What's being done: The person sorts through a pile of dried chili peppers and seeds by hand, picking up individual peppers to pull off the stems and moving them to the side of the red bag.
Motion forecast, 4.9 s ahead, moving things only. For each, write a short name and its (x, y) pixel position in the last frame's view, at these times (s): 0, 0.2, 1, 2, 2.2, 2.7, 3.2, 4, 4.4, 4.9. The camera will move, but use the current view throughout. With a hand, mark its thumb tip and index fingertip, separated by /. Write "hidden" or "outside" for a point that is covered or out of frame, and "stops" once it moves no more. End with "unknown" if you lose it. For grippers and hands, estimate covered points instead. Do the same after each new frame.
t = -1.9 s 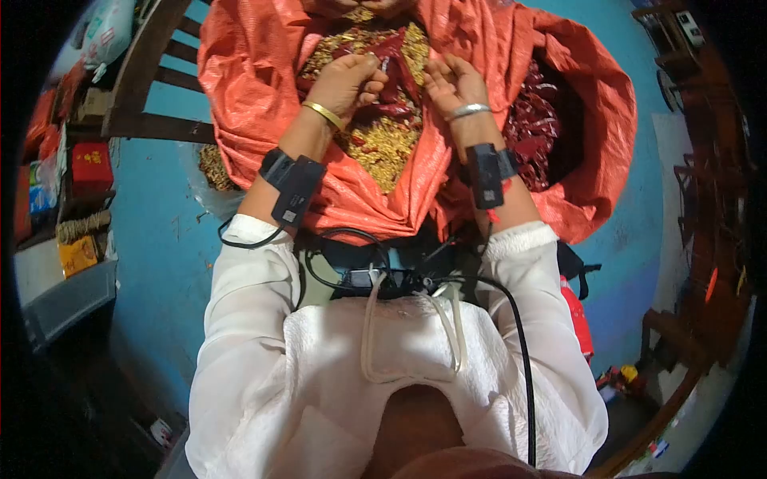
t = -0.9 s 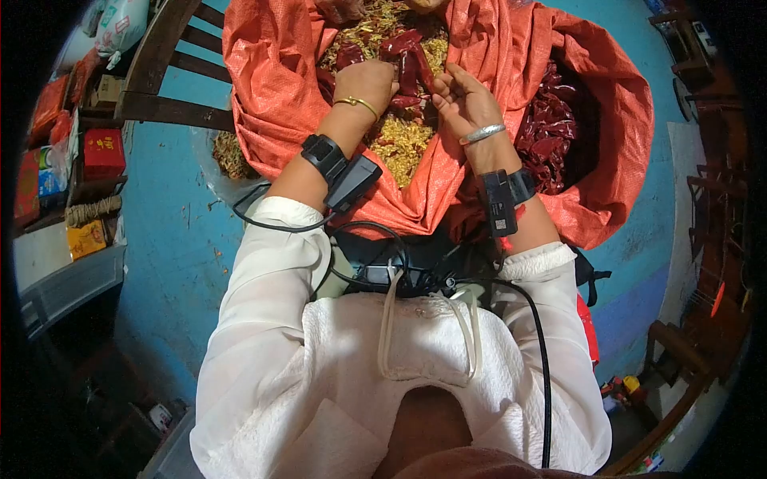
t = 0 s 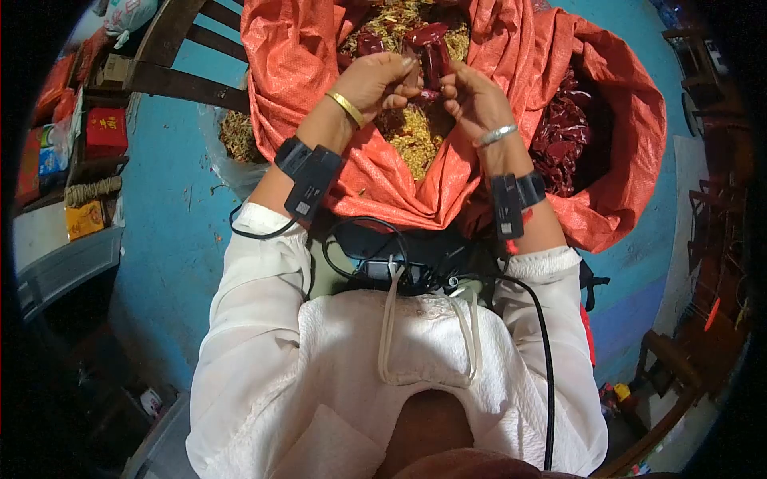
left hand: (409, 58)/(415, 69) (405, 63)/(411, 71) (216, 114)/(222, 115) (376, 83)/(372, 79) (402, 77)/(395, 74) (425, 86)/(421, 82) (392, 64)/(381, 62) (402, 53)/(397, 45) (399, 57)/(399, 54) (434, 86)/(432, 88)
right hand: (466, 69)/(452, 64) (459, 80)/(445, 76) (423, 118)/(431, 111) (423, 109)/(426, 116) (425, 103)/(418, 104) (443, 83)/(436, 88) (455, 75)/(450, 80) (451, 78)/(445, 83) (448, 80)/(442, 84) (444, 74)/(436, 77)

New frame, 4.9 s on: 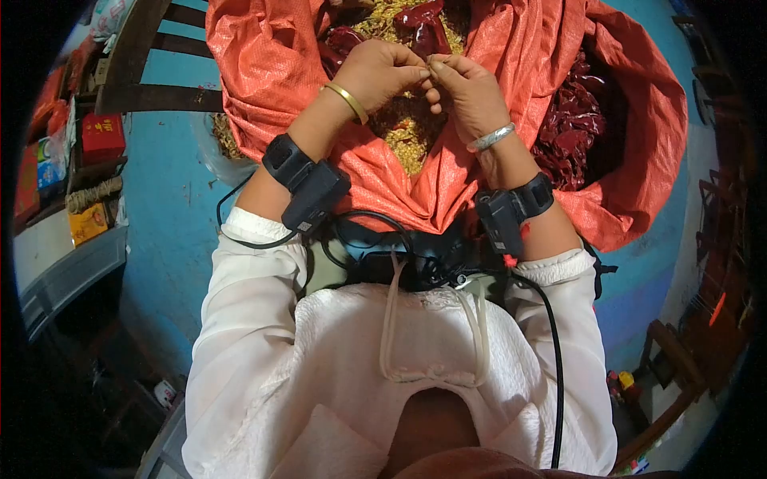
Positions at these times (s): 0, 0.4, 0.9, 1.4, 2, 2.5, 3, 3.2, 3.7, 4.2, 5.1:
broad dried red chili pepper: (345, 42) (345, 42) (345, 42) (345, 42) (371, 95) (381, 82) stops
left hand: (426, 74)/(424, 75) (399, 42)/(404, 36) (382, 49)/(420, 64) (327, 9)/(344, 15) (374, 67)/(360, 65) (380, 35)/(367, 32) (379, 22)/(372, 22) (384, 40)/(377, 32) (382, 22)/(380, 29) (367, 39)/(375, 39) (222, 126)/(221, 130)
right hand: (436, 60)/(427, 63) (441, 62)/(437, 69) (429, 63)/(413, 62) (442, 61)/(426, 63) (428, 66)/(415, 71) (430, 67)/(417, 72) (434, 67)/(419, 71) (432, 68)/(417, 72) (432, 70)/(418, 73) (425, 76)/(411, 79) (409, 80)/(397, 83)

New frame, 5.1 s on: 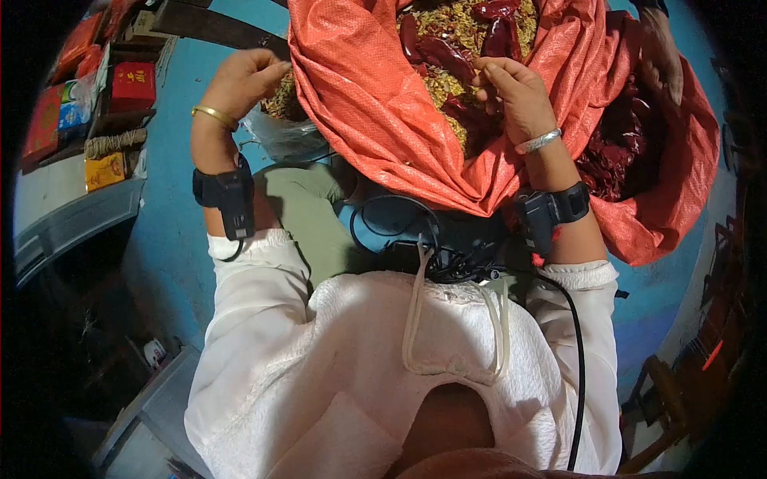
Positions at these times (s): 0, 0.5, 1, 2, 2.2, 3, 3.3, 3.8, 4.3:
broad dried red chili pepper: (446, 56) (457, 61) (488, 40) (522, 58) stops
left hand: (285, 70)/(281, 75) (443, 48)/(457, 26) (470, 28)/(468, 20) (447, 23)/(443, 20) (459, 48)/(440, 41) (459, 74)/(453, 59) (463, 51)/(457, 50) (456, 61)/(457, 47) (471, 57)/(465, 51)
right hand: (490, 63)/(476, 63) (491, 77)/(479, 75) (491, 79)/(480, 79) (494, 77)/(484, 79) (493, 78)/(483, 80) (491, 85)/(482, 86) stops

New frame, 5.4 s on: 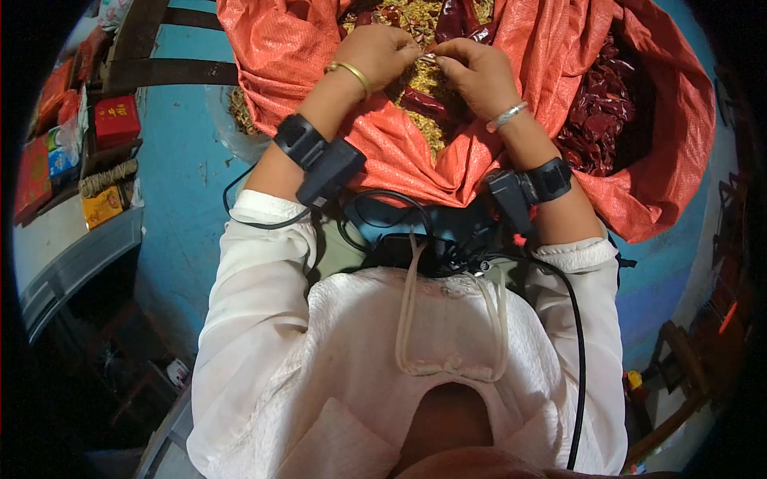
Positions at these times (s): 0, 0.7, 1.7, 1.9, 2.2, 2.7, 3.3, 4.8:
short dried red chili pepper: (428, 104) (428, 104) (428, 104) (428, 104) (416, 96) (460, 71) hidden hidden
left hand: (418, 52)/(408, 48) (413, 68)/(399, 65) (402, 27)/(416, 36) (288, 34)/(296, 42) (220, 90)/(224, 104) (268, 31)/(260, 35) (408, 17)/(416, 16) (406, 44)/(402, 34)
right hand: (439, 57)/(436, 47) (439, 56)/(442, 52) (456, 36)/(444, 34) (450, 46)/(444, 42) (415, 104)/(425, 88) (468, 40)/(466, 52) (633, 79)/(641, 75) (450, 58)/(446, 41)

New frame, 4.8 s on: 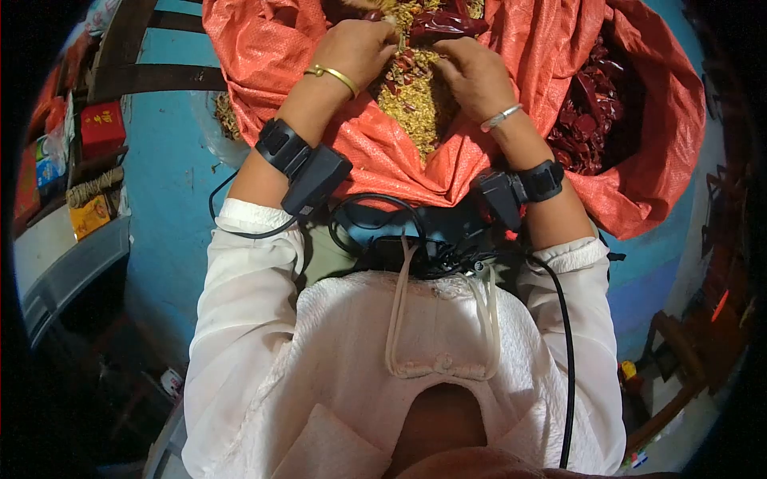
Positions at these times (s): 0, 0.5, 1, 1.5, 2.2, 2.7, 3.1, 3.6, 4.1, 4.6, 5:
glossy dried red chili pepper: hidden hidden hidden hidden hidden hidden hidden hidden (480, 65) (425, 42) (436, 52)
left hand: (396, 46)/(392, 37) (408, 47)/(397, 42) (430, 52)/(426, 55) (425, 30)/(445, 48) (470, 59)/(461, 53) (458, 44)/(448, 42) (450, 70)/(443, 62) (465, 57)/(465, 68) (360, 64)/(378, 77) (208, 93)/(197, 94) (392, 57)/(388, 45)
right hand: (441, 61)/(437, 44) (474, 65)/(473, 48) (467, 54)/(467, 52) (455, 51)/(445, 46) (549, 46)/(538, 42) (589, 92)/(598, 85) (571, 87)/(578, 84) (617, 90)/(604, 97) (497, 75)/(479, 55) (434, 51)/(427, 32) (446, 63)/(444, 44)

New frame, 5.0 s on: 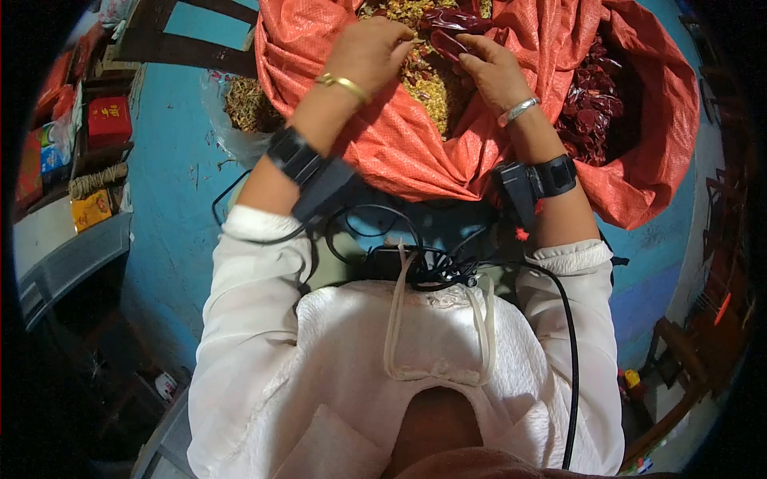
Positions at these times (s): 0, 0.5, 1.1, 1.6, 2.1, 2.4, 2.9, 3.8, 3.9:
left hand: (411, 45)/(408, 34) (405, 31)/(395, 24) (351, 3)/outside (369, 6)/(358, 2) (371, 9)/(359, 3) outside/(388, 6) (399, 5)/(404, 17) (214, 88)/(209, 94) (241, 66)/(233, 70)
right hand: (459, 55)/(456, 39) (460, 54)/(457, 39) (459, 57)/(460, 41) (465, 56)/(464, 44) (463, 59)/(462, 47) (463, 56)/(460, 43) (467, 60)/(462, 48) (449, 77)/(445, 70) (442, 78)/(439, 70)

